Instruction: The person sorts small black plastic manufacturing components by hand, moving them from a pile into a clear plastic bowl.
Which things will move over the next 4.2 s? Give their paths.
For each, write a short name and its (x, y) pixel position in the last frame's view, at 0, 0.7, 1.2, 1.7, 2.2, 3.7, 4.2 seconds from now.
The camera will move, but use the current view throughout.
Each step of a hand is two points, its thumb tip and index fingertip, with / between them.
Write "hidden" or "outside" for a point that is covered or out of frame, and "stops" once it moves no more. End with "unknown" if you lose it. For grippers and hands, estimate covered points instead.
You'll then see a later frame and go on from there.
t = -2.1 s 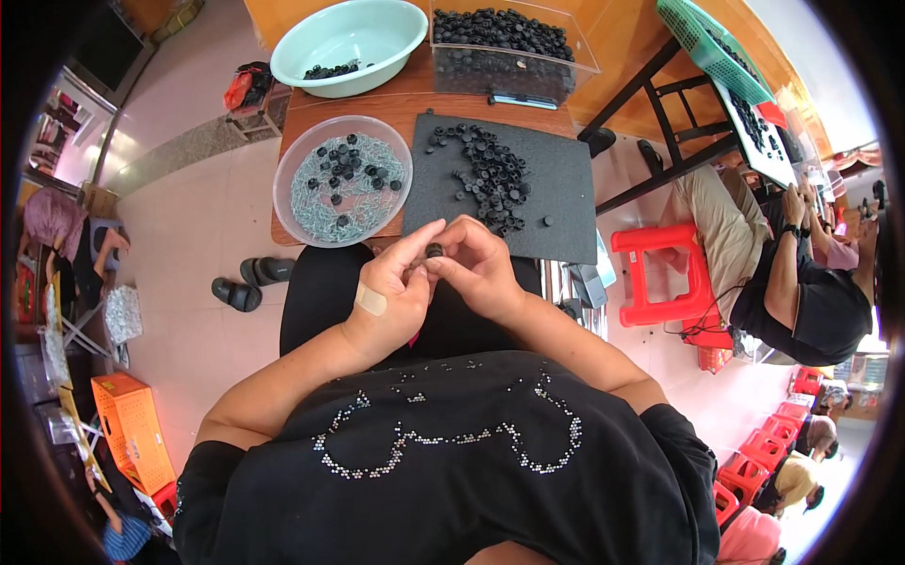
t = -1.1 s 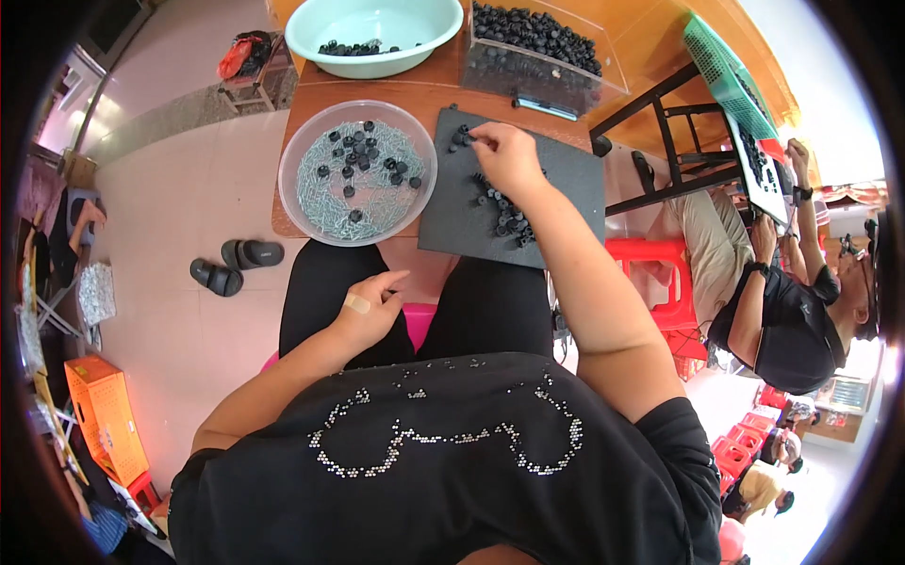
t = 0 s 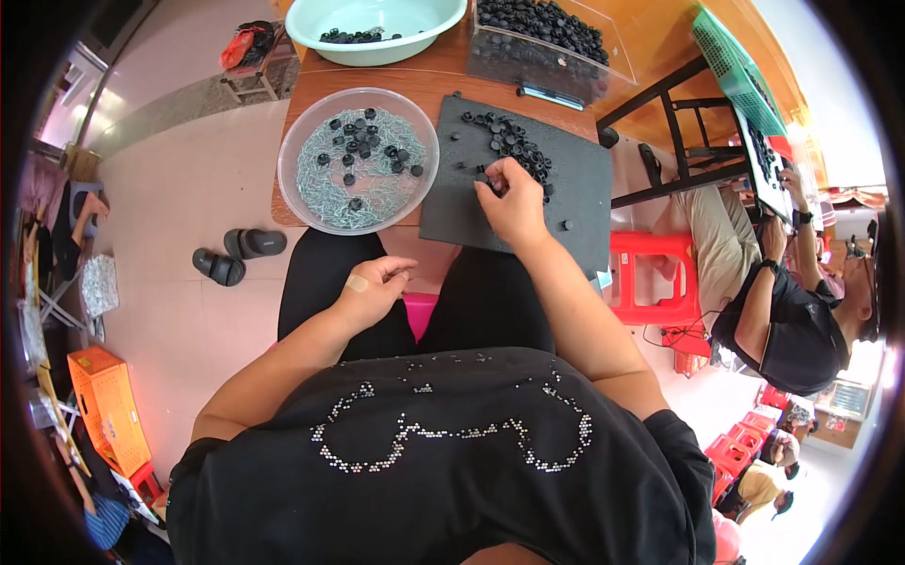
round black plastic cap: hidden (458, 266) (475, 242) (479, 254) (471, 211) (467, 205) (467, 205)
left hand: (410, 272)/(418, 262) (438, 252)/(452, 248) (452, 231)/(464, 226) (459, 242)/(467, 236) (466, 214)/(468, 197) (385, 165)/(379, 161) (367, 155)/(364, 155)
right hand: (484, 183)/(496, 173) (458, 269)/(464, 255) (474, 250)/(474, 234) (475, 255)/(476, 240) (492, 236)/(492, 224) (491, 223)/(491, 219) (484, 228)/(485, 226)

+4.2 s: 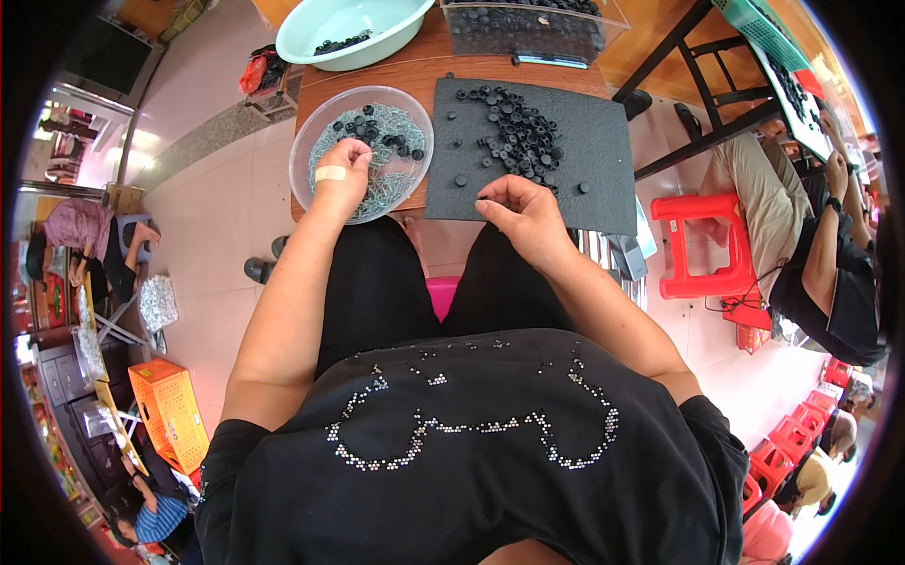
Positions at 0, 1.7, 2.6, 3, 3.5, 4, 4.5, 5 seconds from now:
small black plastic hub: (482, 199) (483, 196) (470, 211) (477, 198) (471, 200) (472, 204) (466, 208) (471, 200)
thin metal pin: (371, 151) (398, 145) (471, 200) (469, 200) (475, 204) (470, 203) (464, 206) (464, 198)
left hand: (372, 150)/(370, 151) (390, 138)/(397, 139) (460, 193)/(465, 196) (452, 186)/(461, 184) (460, 191)/(473, 190) (461, 191)/(473, 195) (457, 198)/(469, 195) (460, 191)/(469, 189)

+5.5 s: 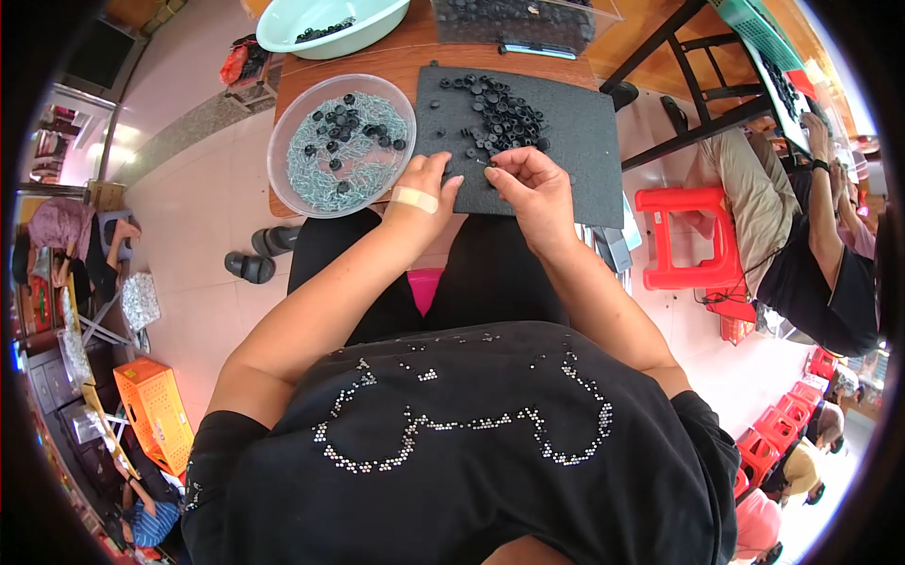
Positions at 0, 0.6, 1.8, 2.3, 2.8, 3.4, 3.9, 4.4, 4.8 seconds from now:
round black plastic cap: (445, 168) (439, 177) (454, 189) (454, 191) (455, 203) (441, 208) (437, 213) (452, 209) (459, 215)
small black plastic hub: (491, 165) (485, 166) (461, 192) (460, 194) (459, 205) (444, 211) (438, 217) (453, 212) (460, 218)
left hand: (455, 174)/(452, 148) (433, 173)/(441, 164) (441, 191)/(454, 170) (442, 190)/(458, 173) (451, 206)/(466, 183) (445, 220)/(454, 189) (431, 232)/(441, 194) (408, 247)/(420, 208) (397, 252)/(405, 226)
right hand: (493, 168)/(498, 162) (487, 172)/(492, 162) (472, 201)/(475, 183) (471, 203)/(477, 189) (465, 216)/(474, 202) (449, 211)/(448, 210) (440, 221)/(448, 216) (452, 224)/(459, 199) (459, 225)/(467, 200)

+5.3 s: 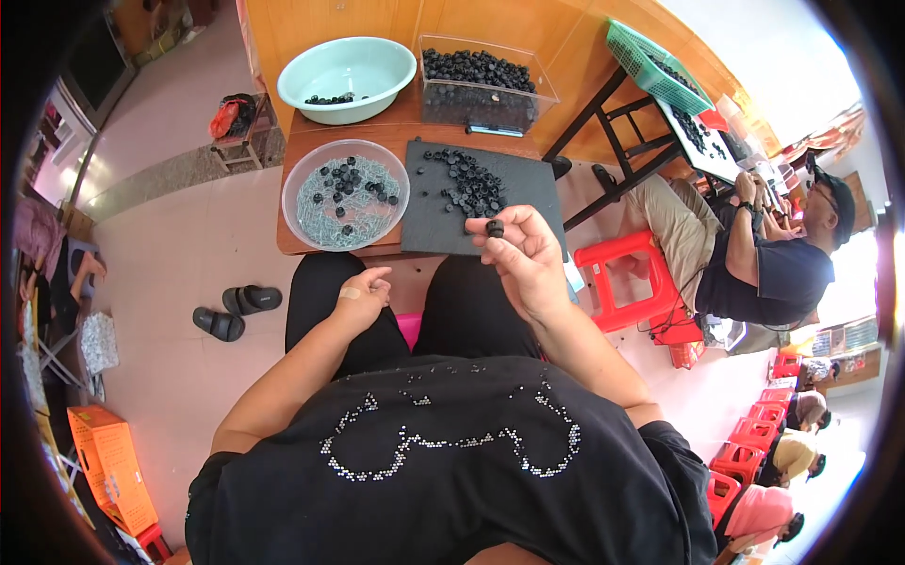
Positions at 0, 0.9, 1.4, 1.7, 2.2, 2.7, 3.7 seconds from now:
small black plastic hub: (423, 194) (423, 194) (421, 192) (420, 221) (419, 281) hidden hidden
left hand: (387, 287)/(392, 266) (398, 290)/(403, 276) (400, 291)/(406, 279) (399, 291)/(406, 281) (411, 276)/(423, 277) (405, 276)/(412, 278) (415, 275)/(422, 279)
right hand: (495, 241)/(506, 218) (478, 172)/(477, 174) (435, 200)/(429, 190) (438, 207)/(432, 201) (430, 286)/(420, 263) (436, 239)/(432, 233) (397, 196)/(397, 195)

